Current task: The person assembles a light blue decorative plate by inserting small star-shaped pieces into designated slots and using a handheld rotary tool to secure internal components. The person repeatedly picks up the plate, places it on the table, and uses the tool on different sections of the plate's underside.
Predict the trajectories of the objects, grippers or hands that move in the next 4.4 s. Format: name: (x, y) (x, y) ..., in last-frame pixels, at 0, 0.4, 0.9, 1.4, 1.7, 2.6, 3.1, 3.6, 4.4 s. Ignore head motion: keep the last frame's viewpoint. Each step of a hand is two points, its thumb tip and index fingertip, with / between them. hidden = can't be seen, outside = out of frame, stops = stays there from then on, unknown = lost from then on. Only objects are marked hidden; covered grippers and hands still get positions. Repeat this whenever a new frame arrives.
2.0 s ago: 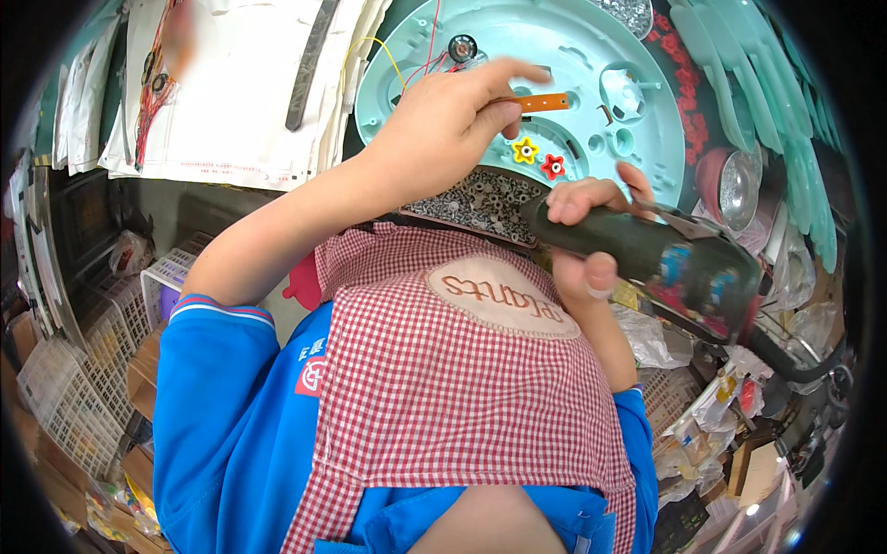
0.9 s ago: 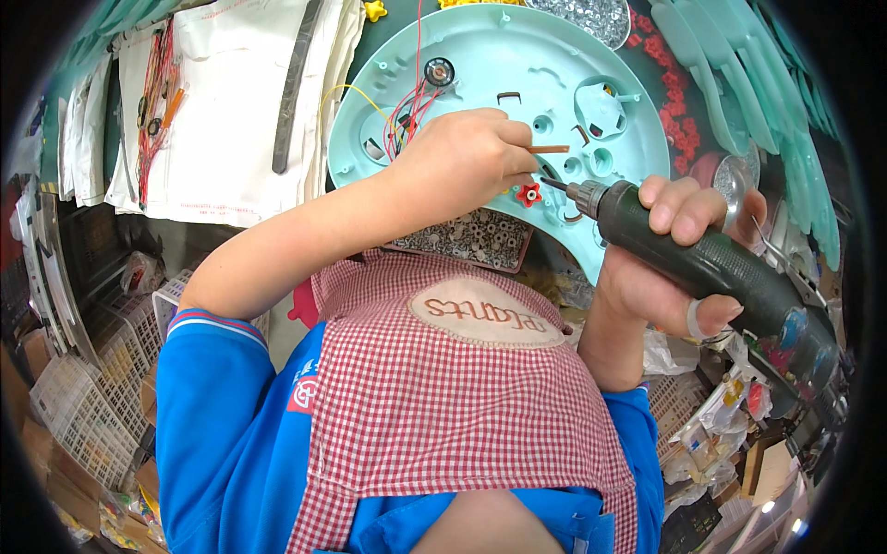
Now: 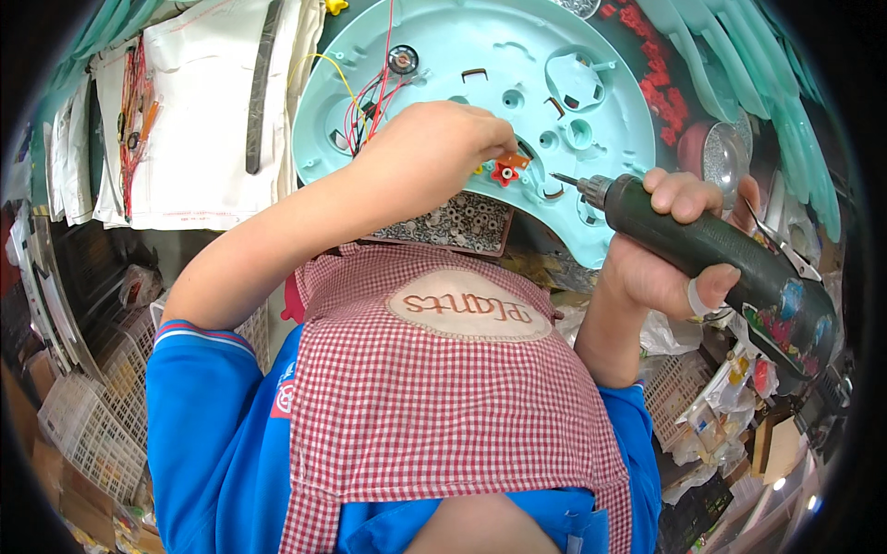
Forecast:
black electric screwdriver: (714, 256) (701, 261) (699, 238) (712, 228) (717, 240) (682, 238) (670, 292) (678, 292) (626, 189)
orange circuit board with wires and speaker: (510, 162) (521, 176) (516, 177) (510, 177) (511, 178) (497, 172) (500, 172) (476, 165) (476, 165)
left hand: (489, 148)/(507, 133) (514, 175)/(516, 164) (500, 171)/(501, 163) (498, 168)/(504, 156) (494, 176)/(501, 163) (466, 159)/(462, 158) (471, 163)/(474, 157) (468, 241)/(471, 222) (449, 187)/(453, 148)
right hand: (727, 315)/(745, 176) (693, 328)/(714, 162) (678, 291)/(690, 106) (741, 327)/(747, 119) (739, 346)/(755, 142) (641, 313)/(656, 93) (643, 370)/(653, 149) (695, 396)/(718, 175) (584, 295)/(584, 53)

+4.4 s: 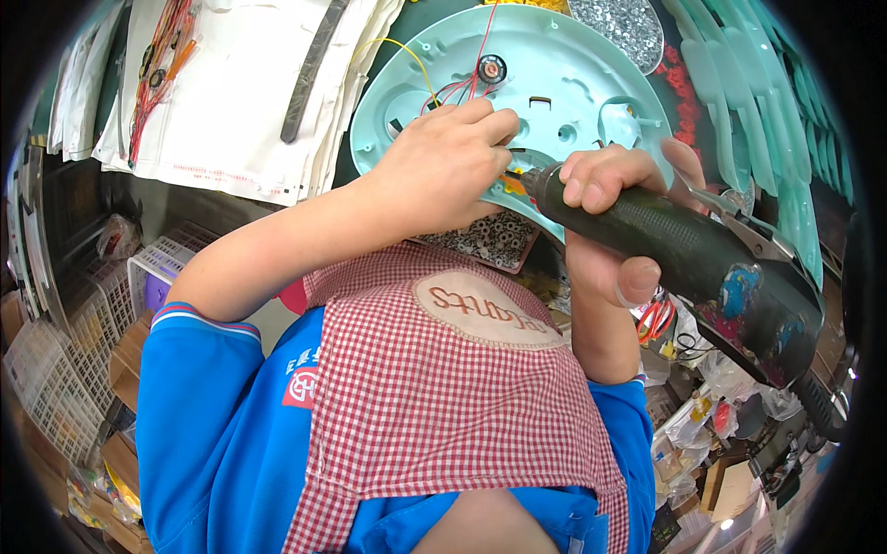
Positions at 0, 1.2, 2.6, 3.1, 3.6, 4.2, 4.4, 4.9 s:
black electric screwdriver: (679, 252) (765, 203) (730, 313) (732, 308) (730, 294) stops
orange circuit board with wires and speaker: (514, 183) (559, 191) (545, 208) (538, 203) stops
left hand: (485, 200)/(497, 164) (520, 121)/(526, 103) (601, 194)/(618, 179) (612, 75)/(608, 62) (618, 15)/(615, 8) (591, 185)/(616, 175) (587, 183)/(610, 173) (594, 185)/(613, 173)
right hand: (634, 329)/(667, 130) (804, 238)/(802, 142) (736, 385)/(791, 278) (745, 370)/(786, 264) (739, 311)/(761, 216) (745, 373)/(792, 255) (743, 374)/(790, 257) (744, 385)/(794, 258)

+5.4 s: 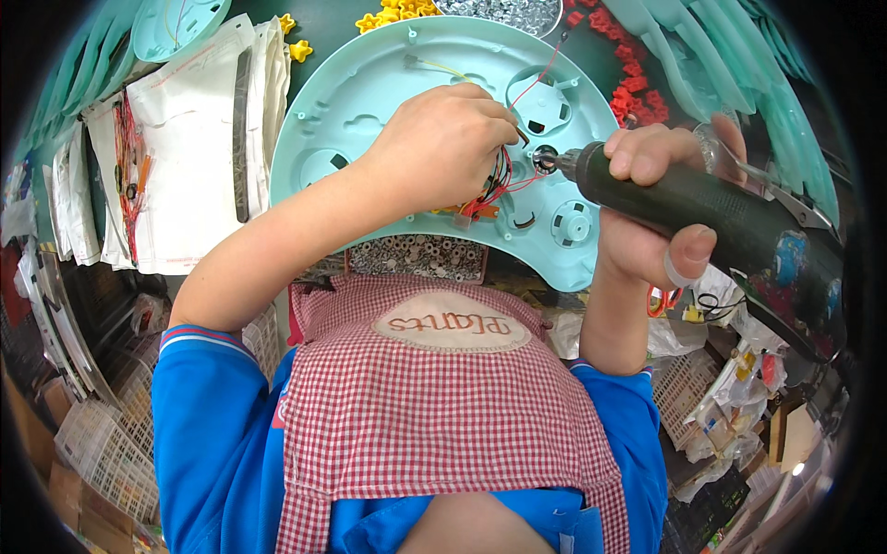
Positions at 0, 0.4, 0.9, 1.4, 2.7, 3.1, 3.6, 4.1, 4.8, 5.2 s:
light blue plastic plate: (449, 138) (449, 138) (449, 138) (449, 138) (441, 145) (432, 147) (421, 154) (418, 150) (349, 133) hidden
black electric screwdriver: (710, 219) (720, 189) (736, 198) stops
orange circuit board with wires and speaker: (468, 209) (468, 209) (441, 225) (443, 227) (420, 225) (422, 221) (414, 224) (444, 224) (362, 219) hidden
left hand: (488, 146)/(507, 136) (478, 143)/(503, 133) (425, 130)/(426, 127) (474, 168)/(481, 168) (410, 246)/(387, 168) (425, 245)/(404, 160) (424, 245)/(402, 163) (460, 251)/(457, 152) (300, 253)/(302, 242) (233, 3)/outside
right hand: (708, 258)/(713, 100) (740, 258)/(718, 95) (718, 273)/(765, 308) (468, 147)/(465, 114) (446, 164)/(421, 156) (495, 142)/(454, 129) (490, 142)/(449, 125) (501, 160)/(491, 146) (607, 110)/(620, 72) (714, 58)/(725, 44)

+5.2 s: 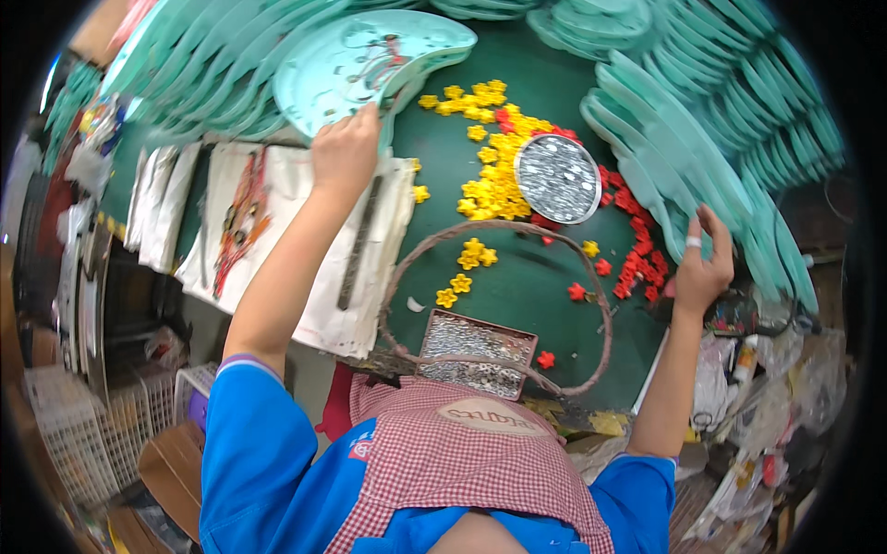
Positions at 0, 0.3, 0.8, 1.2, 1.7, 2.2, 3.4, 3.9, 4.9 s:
light blue plastic plate: (358, 69) (385, 95) (385, 95) (385, 95) (385, 95) hidden hidden hidden hidden
light blue plastic plate: (672, 152) (688, 168) (523, 254) (497, 294) (497, 294) (495, 288) (504, 282) stops
orange circuit board with wires and speaker: (392, 53) (410, 71) (410, 71) (410, 71) hidden hidden hidden hidden hidden
yellow star piece: hidden hidden hidden (496, 349) (487, 348) (493, 331) stops
red star piece: hidden hidden hidden hidden (549, 312) (511, 342) (517, 335) stops
left hand: (384, 130)/(373, 101) (410, 128)/(413, 94) (469, 150)/(475, 144) (477, 345)/(490, 347) (469, 340)/(482, 337) (417, 255)/(407, 224) (496, 317)/(496, 313) (319, 227)/(310, 215) (149, 187)/(149, 177)
right hand: (697, 220)/(706, 206) (733, 210)/(740, 199) (608, 385)/(597, 373) (615, 288)/(613, 285) (558, 321)/(552, 304) (531, 342)/(518, 337) (507, 387)/(501, 379) (549, 366)/(542, 354) (536, 335)/(538, 327)

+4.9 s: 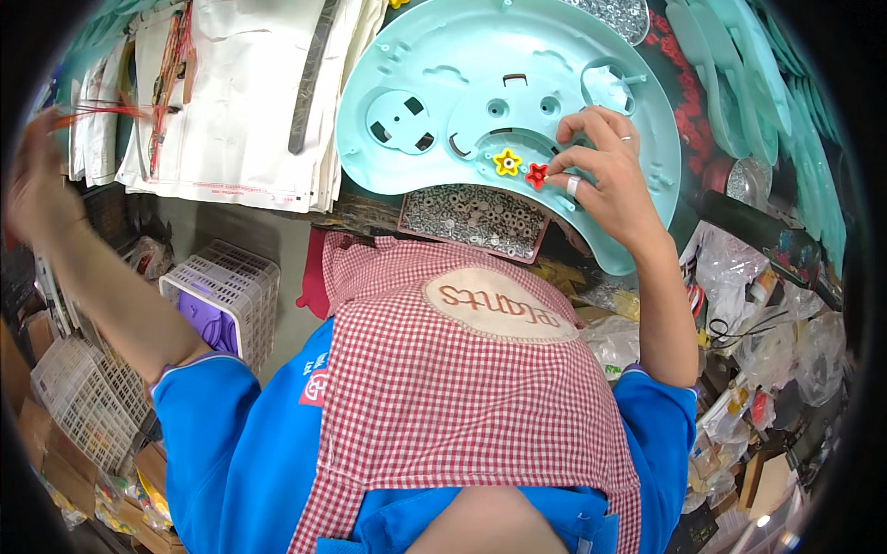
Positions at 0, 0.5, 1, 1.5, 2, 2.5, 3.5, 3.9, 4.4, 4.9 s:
black electric screwdriver: (762, 235) (762, 235) (762, 235) (762, 235) (762, 235) (648, 300) (677, 321) (678, 319) (684, 306) (695, 304)
orange circuit board with wires and speaker: (76, 118) (164, 60) (466, 28) (436, 25) (508, 83) (538, 149) (523, 211) (522, 215) (527, 202) (538, 196)
right hand: (558, 180)/(562, 170) (548, 175)/(553, 168) (547, 174)/(552, 169) (548, 176)/(553, 168) (736, 216)/(753, 229) (608, 318)/(653, 200) (680, 407)/(737, 224) (667, 395)/(730, 210) (678, 384)/(731, 203) (682, 388)/(737, 193)

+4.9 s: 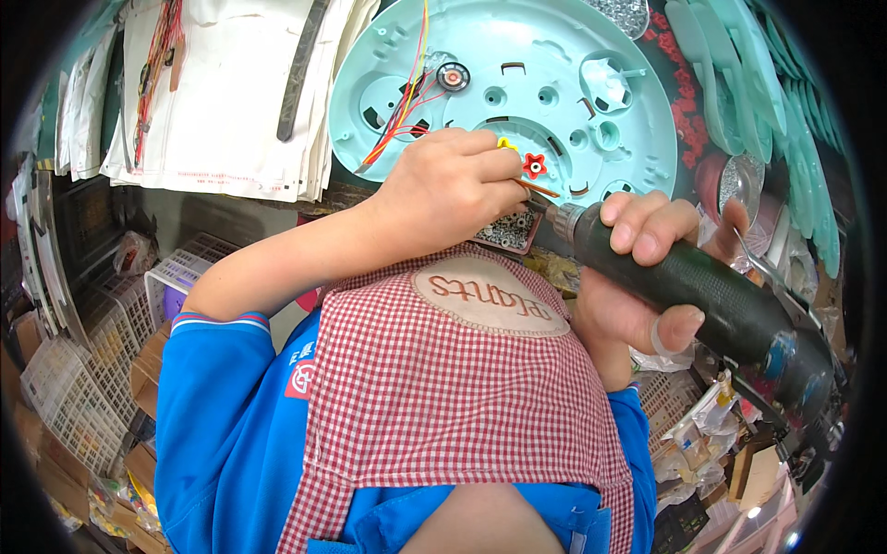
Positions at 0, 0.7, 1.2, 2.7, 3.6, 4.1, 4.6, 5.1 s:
black electric screwdriver: (701, 296) (687, 227) (726, 253) (703, 208) (606, 181) (675, 211) (717, 216) (710, 226)
orange circuit board with wires and speaker: (534, 187) (567, 141) (532, 161) (517, 162) (490, 152) (500, 151) (519, 157) (519, 157)
left hand: (508, 208)/(510, 193) (510, 149)/(528, 140) (498, 151)/(495, 146) (498, 168)/(498, 154) (470, 142)/(473, 132) (472, 160)/(475, 145) (497, 161)/(501, 135) (434, 85)/(459, 66)
right hand: (684, 379)/(737, 190) (599, 251)/(603, 144) (685, 270)/(674, 140) (740, 335)/(752, 112) (559, 264)/(606, 86) (700, 341)/(733, 101) (725, 330)/(745, 127) (649, 259)/(681, 128)

